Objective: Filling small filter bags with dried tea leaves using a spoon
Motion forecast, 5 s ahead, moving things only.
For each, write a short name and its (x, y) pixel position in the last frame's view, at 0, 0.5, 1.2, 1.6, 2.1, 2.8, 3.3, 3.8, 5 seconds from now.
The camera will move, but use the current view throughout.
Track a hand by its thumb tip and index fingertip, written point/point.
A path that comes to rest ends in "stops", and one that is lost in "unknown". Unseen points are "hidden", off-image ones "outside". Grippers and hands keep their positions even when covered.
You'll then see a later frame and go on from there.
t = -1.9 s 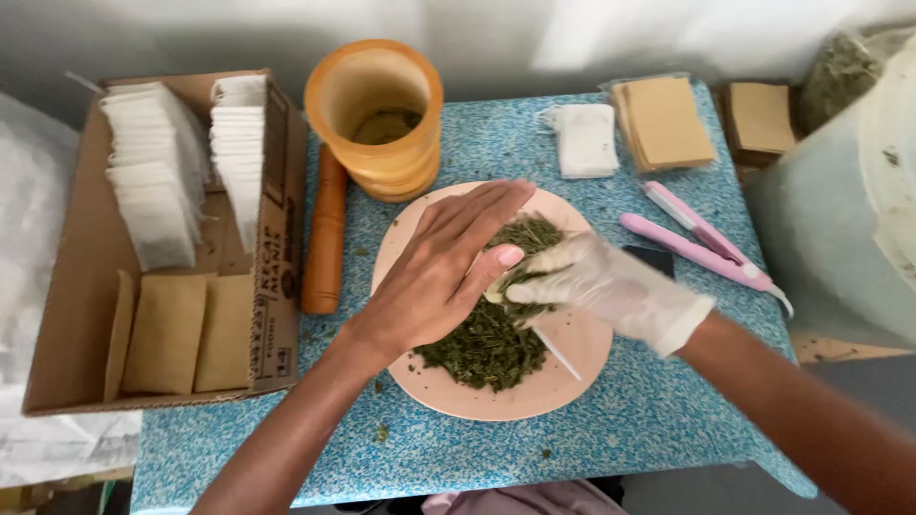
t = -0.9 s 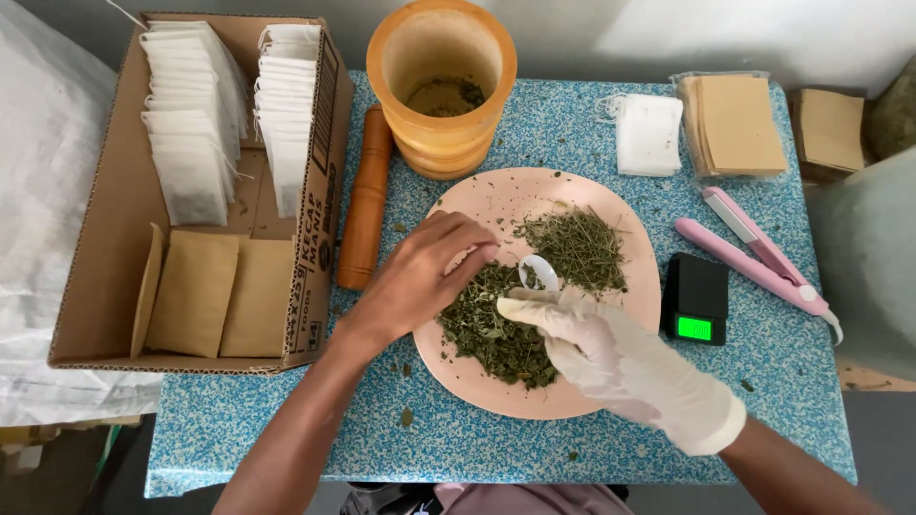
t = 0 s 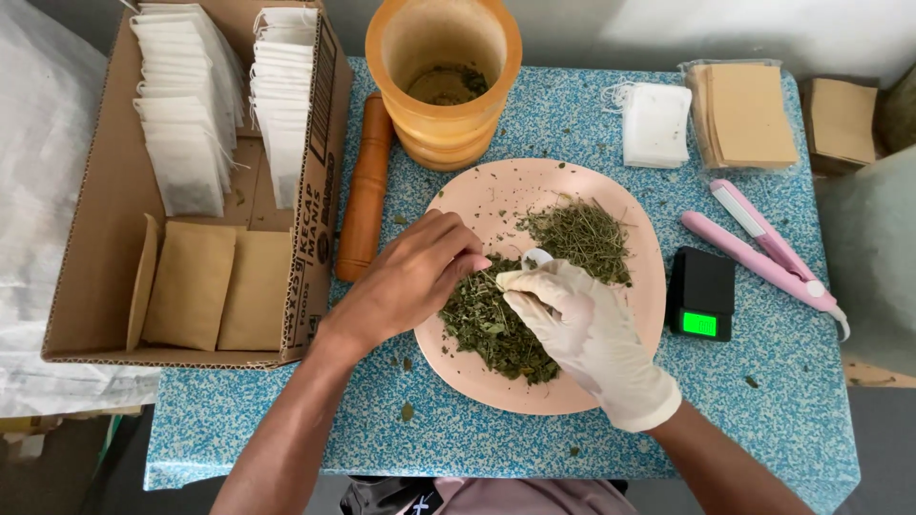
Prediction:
left hand: (483, 260)/(482, 266) (479, 256)/(484, 243) (477, 257)/(495, 240) (475, 259)/(494, 240) (500, 280)/(503, 259) (500, 278)/(515, 251) (500, 275)/(517, 249) (497, 275)/(517, 251) (480, 261)/(496, 243)
right hand: (518, 288)/(512, 274) (531, 300)/(530, 293) (564, 283)/(567, 273) (567, 296)/(563, 290) (579, 313)/(570, 297) (584, 306)/(582, 297) (565, 317)/(568, 303) (574, 319)/(577, 311) (571, 315)/(574, 300)

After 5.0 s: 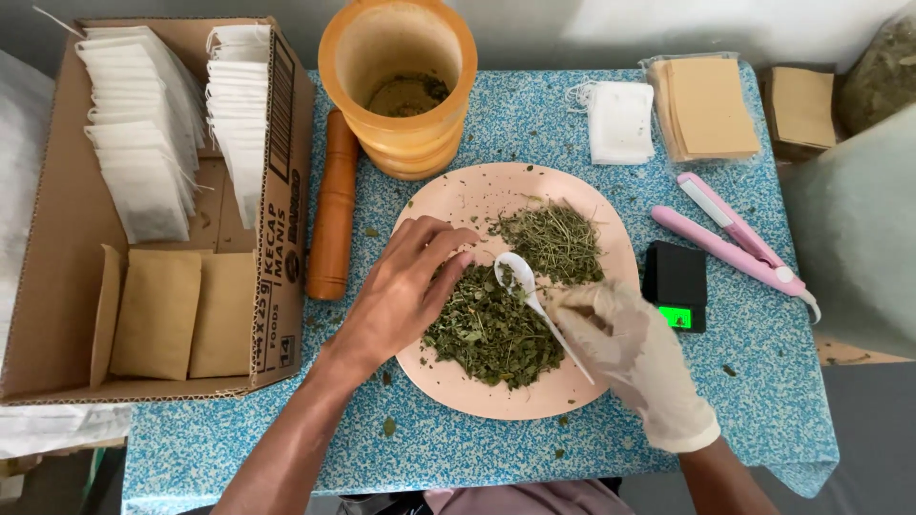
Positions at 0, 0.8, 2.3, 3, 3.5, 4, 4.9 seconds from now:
white plastic spoon: (540, 309) (540, 309) (540, 309) (536, 304) (524, 314) (551, 287) (560, 327)
right hand: (558, 313)/(561, 297) (552, 297)/(553, 287) (594, 268)/(599, 257) (554, 325)/(557, 312) (545, 349)/(547, 321) (569, 314)/(560, 299) (589, 362)/(584, 355)

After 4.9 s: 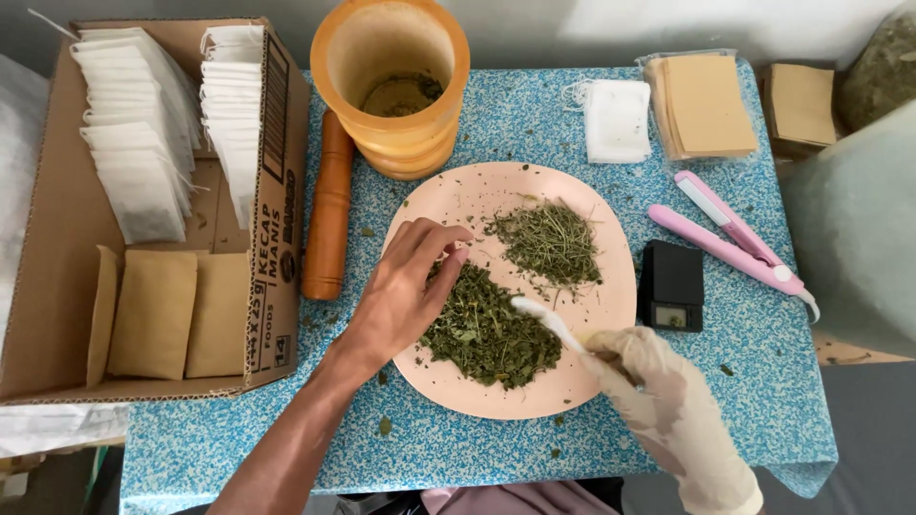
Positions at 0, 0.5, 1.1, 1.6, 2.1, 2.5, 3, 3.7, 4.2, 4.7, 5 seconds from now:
white plastic spoon: (557, 326) (564, 300) (592, 301) (577, 305) (533, 275) (508, 265) (538, 281) (532, 286) stops
left hand: (462, 257)/(469, 238) (463, 257)/(470, 240) (464, 259)/(471, 241) (464, 259)/(471, 242) (461, 257)/(468, 239) (452, 249)/(457, 231) (445, 247)/(451, 230) (449, 249)/(454, 230) (440, 245)/(446, 226) stops
right hand: (586, 361)/(581, 354) (582, 337)/(586, 322) (611, 339)/(607, 326) (596, 337)/(594, 329) (551, 300)/(539, 285) (524, 289)/(522, 274) (563, 310)/(552, 288) (552, 336)/(509, 331) (504, 323)/(466, 308) (520, 341)/(495, 326) (498, 349)/(481, 310)

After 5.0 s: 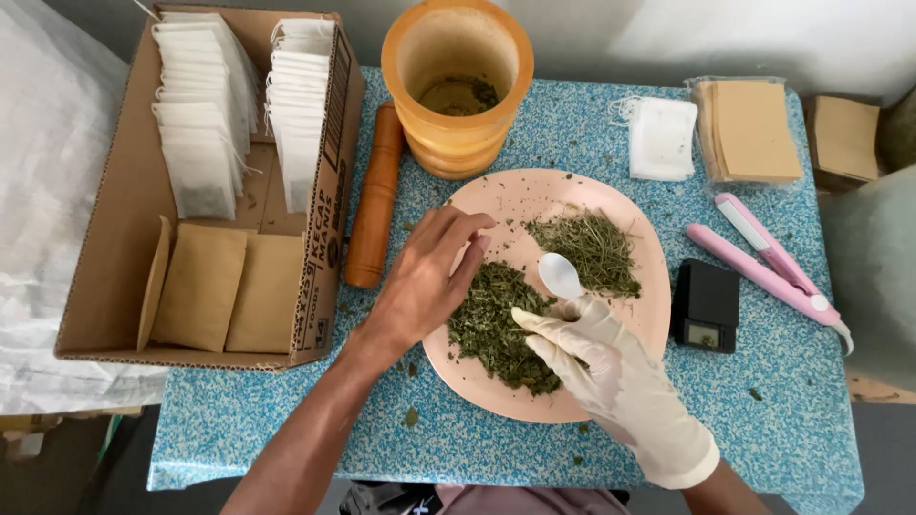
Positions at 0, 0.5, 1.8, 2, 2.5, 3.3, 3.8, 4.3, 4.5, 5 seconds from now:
left hand: (486, 243)/(492, 227) (538, 322)/(541, 310) (508, 311)/(521, 315) (515, 304)/(529, 302) (518, 299)/(529, 298) (512, 296)/(524, 297) (517, 302)/(523, 301) (533, 328)/(532, 324) (525, 324)/(523, 318) (519, 312)/(525, 309)
right hand: (531, 351)/(518, 311) (531, 341)/(532, 307) (610, 283)/(624, 262) (576, 307)/(577, 295) (580, 291)/(592, 282) (549, 331)/(537, 309) (541, 329)/(535, 319) (551, 329)/(544, 317) (552, 335)/(538, 316) (573, 318)/(578, 304)

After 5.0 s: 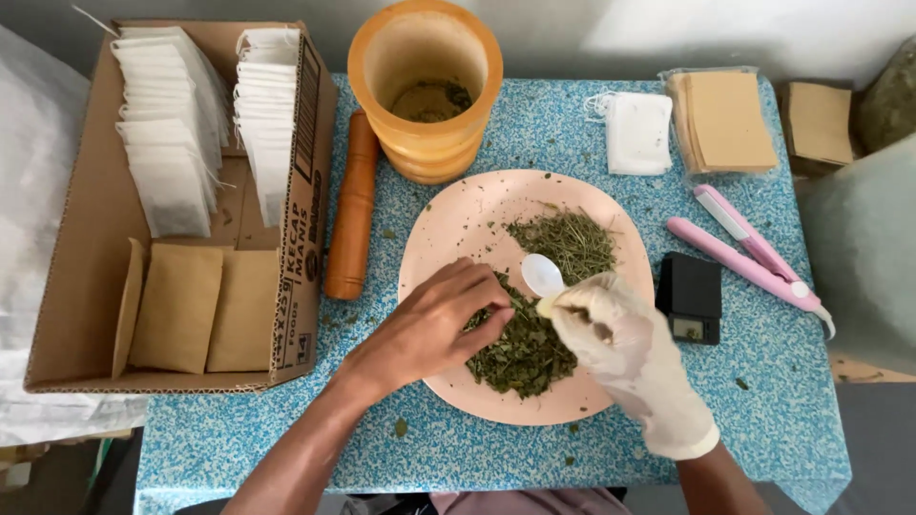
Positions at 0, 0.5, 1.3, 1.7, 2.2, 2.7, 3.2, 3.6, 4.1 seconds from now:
left hand: (503, 318)/(509, 315) (511, 313)/(515, 310) (491, 295)/(499, 290) (487, 277)/(494, 271) (485, 274)/(491, 272) (491, 285)/(494, 284) (481, 282)/(488, 290) (484, 282)/(493, 288) (468, 281)/(490, 279)
right hand: (557, 321)/(562, 307) (532, 320)/(540, 313) (606, 258)/(610, 250) (522, 283)/(517, 274) (505, 273)/(503, 264) (509, 287)/(515, 284) (519, 294)/(528, 276) (528, 294)/(534, 284) (609, 267)/(615, 257)

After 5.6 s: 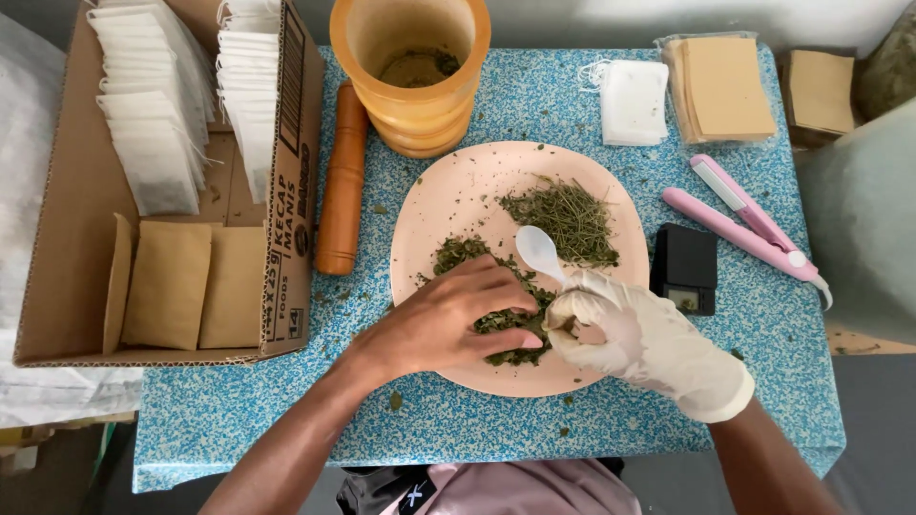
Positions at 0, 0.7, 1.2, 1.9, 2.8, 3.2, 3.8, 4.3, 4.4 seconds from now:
left hand: (527, 332)/(533, 318) (501, 291)/(507, 289) (496, 280)/(513, 257) (508, 299)/(532, 300) (512, 292)/(521, 288) (506, 285)/(518, 281) (511, 281)/(522, 276) (492, 266)/(503, 263) (487, 269)/(498, 263)
right hand: (547, 344)/(557, 327) (530, 304)/(522, 277) (535, 294)/(529, 276) (600, 244)/(604, 233) (536, 305)/(538, 289) (546, 298)/(547, 284) (515, 294)/(523, 281) (595, 236)/(604, 226) (593, 231)/(608, 209)

